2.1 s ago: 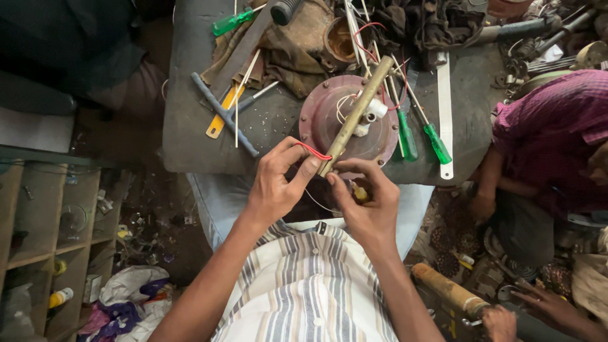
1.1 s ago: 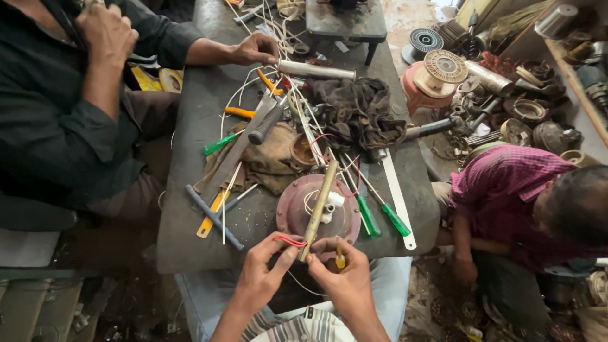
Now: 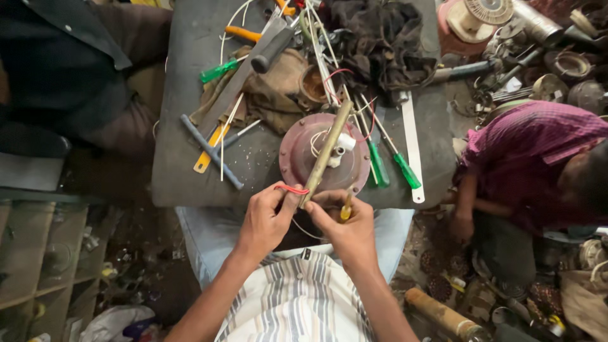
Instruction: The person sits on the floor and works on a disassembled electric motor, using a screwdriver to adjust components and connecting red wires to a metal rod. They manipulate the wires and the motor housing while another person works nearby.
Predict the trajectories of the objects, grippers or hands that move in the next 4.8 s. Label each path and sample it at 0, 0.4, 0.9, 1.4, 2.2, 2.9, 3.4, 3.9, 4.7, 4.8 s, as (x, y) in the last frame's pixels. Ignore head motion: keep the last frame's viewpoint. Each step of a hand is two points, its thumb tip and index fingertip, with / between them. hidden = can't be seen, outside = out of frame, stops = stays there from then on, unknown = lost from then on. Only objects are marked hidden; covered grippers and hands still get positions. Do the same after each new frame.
metal pipe rod: (327, 153) (325, 155) (320, 158) (319, 162) (321, 147) (398, 72) (388, 85) (390, 90) (394, 99) (388, 98)
small yellow screwdriver: (346, 209) (364, 208) (408, 130) (399, 136) (339, 183) (397, 112) (390, 123) (387, 130) stops
red wires: (293, 190) (292, 192) (286, 194) (287, 199) (278, 199) (337, 121) (338, 126) (327, 136) (325, 144) (322, 144)
left hand: (297, 192)/(302, 195) (295, 196)/(298, 197) (291, 199)/(294, 199) (291, 205)/(295, 204) (289, 209)/(290, 196) (313, 124)/(310, 116) (310, 177)/(309, 173) (303, 174)/(303, 170) (313, 167)/(310, 160) (311, 169)/(307, 163)
right hand: (311, 207)/(314, 202) (322, 209)/(328, 206) (402, 137)/(411, 129) (390, 140)/(397, 128) (306, 181)/(307, 184) (362, 108)/(363, 113) (348, 124)/(358, 122) (353, 128)/(355, 116) (347, 131)/(365, 126) (344, 130)/(361, 123)

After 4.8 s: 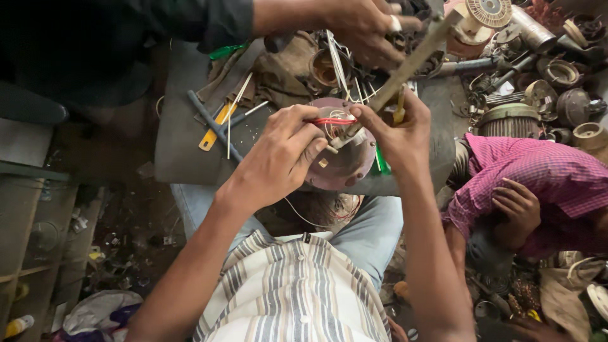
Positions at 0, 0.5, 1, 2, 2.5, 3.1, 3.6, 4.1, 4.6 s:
metal pipe rod: (401, 78) (391, 70) (411, 94) (389, 103) (384, 102) (397, 105) (395, 107) (390, 114) (406, 111)
small yellow screwdriver: (399, 109) (394, 112) (386, 116) (384, 121) (371, 125) (382, 130) (380, 133) (385, 210) (408, 149)
red wires: (333, 121) (331, 132) (327, 121) (358, 149) (332, 136) (345, 144) (343, 145) (321, 133) (321, 133)
small metal bolt: (332, 149) (327, 158) (325, 149) (329, 134) (331, 127) (338, 132) (338, 131) (363, 166) (395, 140)
left hand: (323, 144)/(319, 139) (320, 155)/(317, 149) (318, 144)/(311, 140) (342, 200)/(342, 189) (328, 127)/(326, 120) (326, 137)/(329, 122) (328, 134)/(330, 122) (362, 180)/(358, 165) (400, 138)/(405, 114)
right hand: (354, 109)/(371, 103) (353, 117)/(357, 94) (350, 124)/(368, 102) (363, 128)/(366, 106) (359, 130)/(357, 108) (363, 132)/(364, 110) (361, 133)/(364, 110) (367, 188)/(375, 167) (391, 147)/(396, 136)

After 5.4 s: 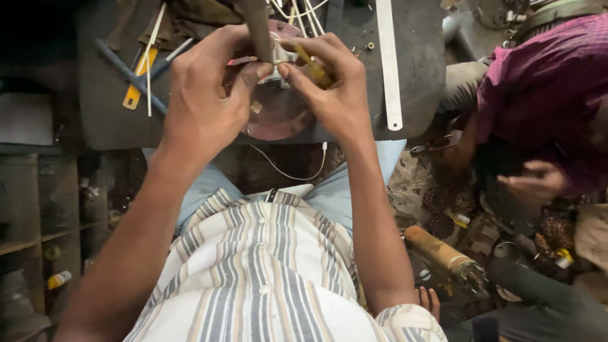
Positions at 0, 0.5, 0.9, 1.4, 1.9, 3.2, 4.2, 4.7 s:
metal pipe rod: (257, 28) (274, 25) (271, 21) (275, 1) outside (284, 4) (282, 19) (268, 20)
small yellow screwdriver: (310, 65) (316, 62) (315, 57) (288, 96) (367, 92) (370, 14) (372, 7) (372, 7)
left hand: (268, 62)/(264, 35) (259, 62)/(264, 29) (255, 61)/(257, 29) (249, 53)/(254, 18) (262, 65)/(260, 24) (259, 64)/(251, 24) (271, 66)/(258, 15) (260, 59)/(247, 15)
right hand: (284, 71)/(287, 44) (288, 59)/(298, 59) (284, 52)/(297, 60) (272, 83)/(279, 62) (345, 59)/(354, 41) (377, 34)/(373, 10) (274, 112)/(278, 99) (280, 85)/(286, 71)

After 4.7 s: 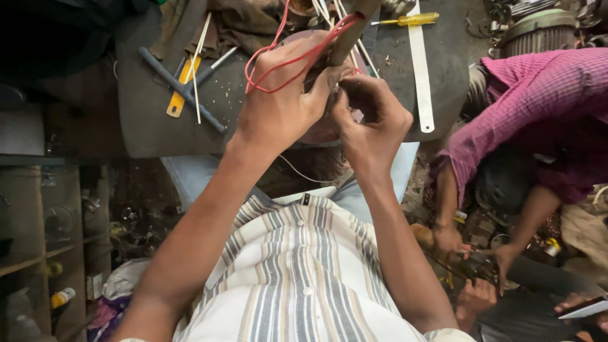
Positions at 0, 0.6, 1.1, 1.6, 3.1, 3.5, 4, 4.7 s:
metal pipe rod: (349, 34) (352, 27) (354, 25) (359, 20) (354, 23) (351, 22) (350, 29) (359, 39)
left hand: (337, 70)/(333, 30) (336, 67)/(338, 40) (335, 65)/(337, 31) (332, 63)/(336, 31) (336, 64)/(337, 32) (327, 62)/(335, 27) (332, 66)/(335, 28) (328, 73)/(323, 47)
right hand: (342, 92)/(349, 79) (340, 87)/(347, 77) (355, 70)/(356, 66) (352, 108)/(347, 78) (337, 99)/(348, 70) (333, 105)/(347, 69) (334, 91)/(345, 68) (330, 95)/(343, 73)

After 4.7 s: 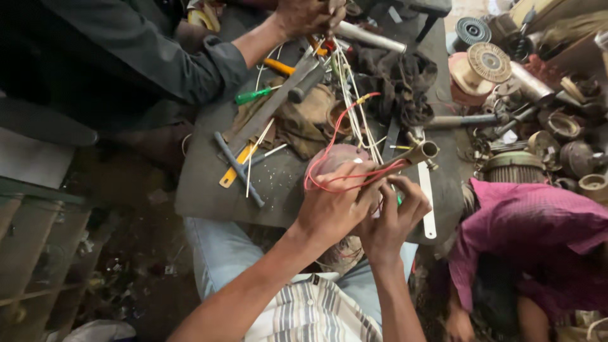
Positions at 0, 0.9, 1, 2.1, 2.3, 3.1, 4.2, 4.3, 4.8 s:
metal pipe rod: (399, 165) (405, 180) (405, 180) (401, 170) stops
left hand: (377, 185)/(376, 167) (389, 194)/(385, 177) (384, 204)/(379, 175) (304, 34)/(300, 42) (306, 22)/(304, 33) outside/(327, 15) outside outside (434, 293)/(415, 290)
right hand: (367, 196)/(381, 183) (373, 202)/(387, 192) (373, 204)/(387, 194) (376, 223)/(380, 215) (378, 221)/(382, 215) (382, 221)/(382, 214) (452, 269)/(452, 268) (458, 274)/(459, 274) (445, 276)/(445, 276)

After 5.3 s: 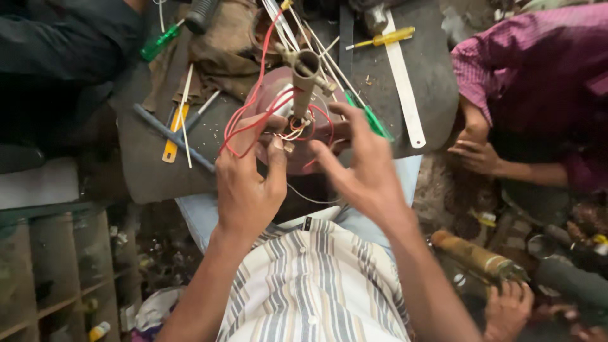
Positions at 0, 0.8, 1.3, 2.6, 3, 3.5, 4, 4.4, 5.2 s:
metal pipe rod: (302, 90) (295, 99) (301, 111) stops
red wires: (255, 119) (263, 120) (236, 84) (205, 40) (228, 91) (226, 74) (217, 81) (214, 82) (171, 63)
left hand: (277, 141)/(279, 122) (297, 139)/(286, 97) (284, 85)/(292, 56) (252, 29)/(254, 21) (296, 73)/(285, 56) (291, 56)/(283, 52) (278, 52)/(269, 53) (280, 44)/(270, 57) (228, 64)/(222, 65)
right hand: (317, 143)/(332, 106) (330, 118)/(329, 109) (327, 120)/(320, 109) (324, 123)/(317, 119) (323, 123)/(318, 119) (317, 112)/(318, 105) (321, 125)/(321, 122) (313, 112)/(315, 105) (310, 123)/(306, 111)

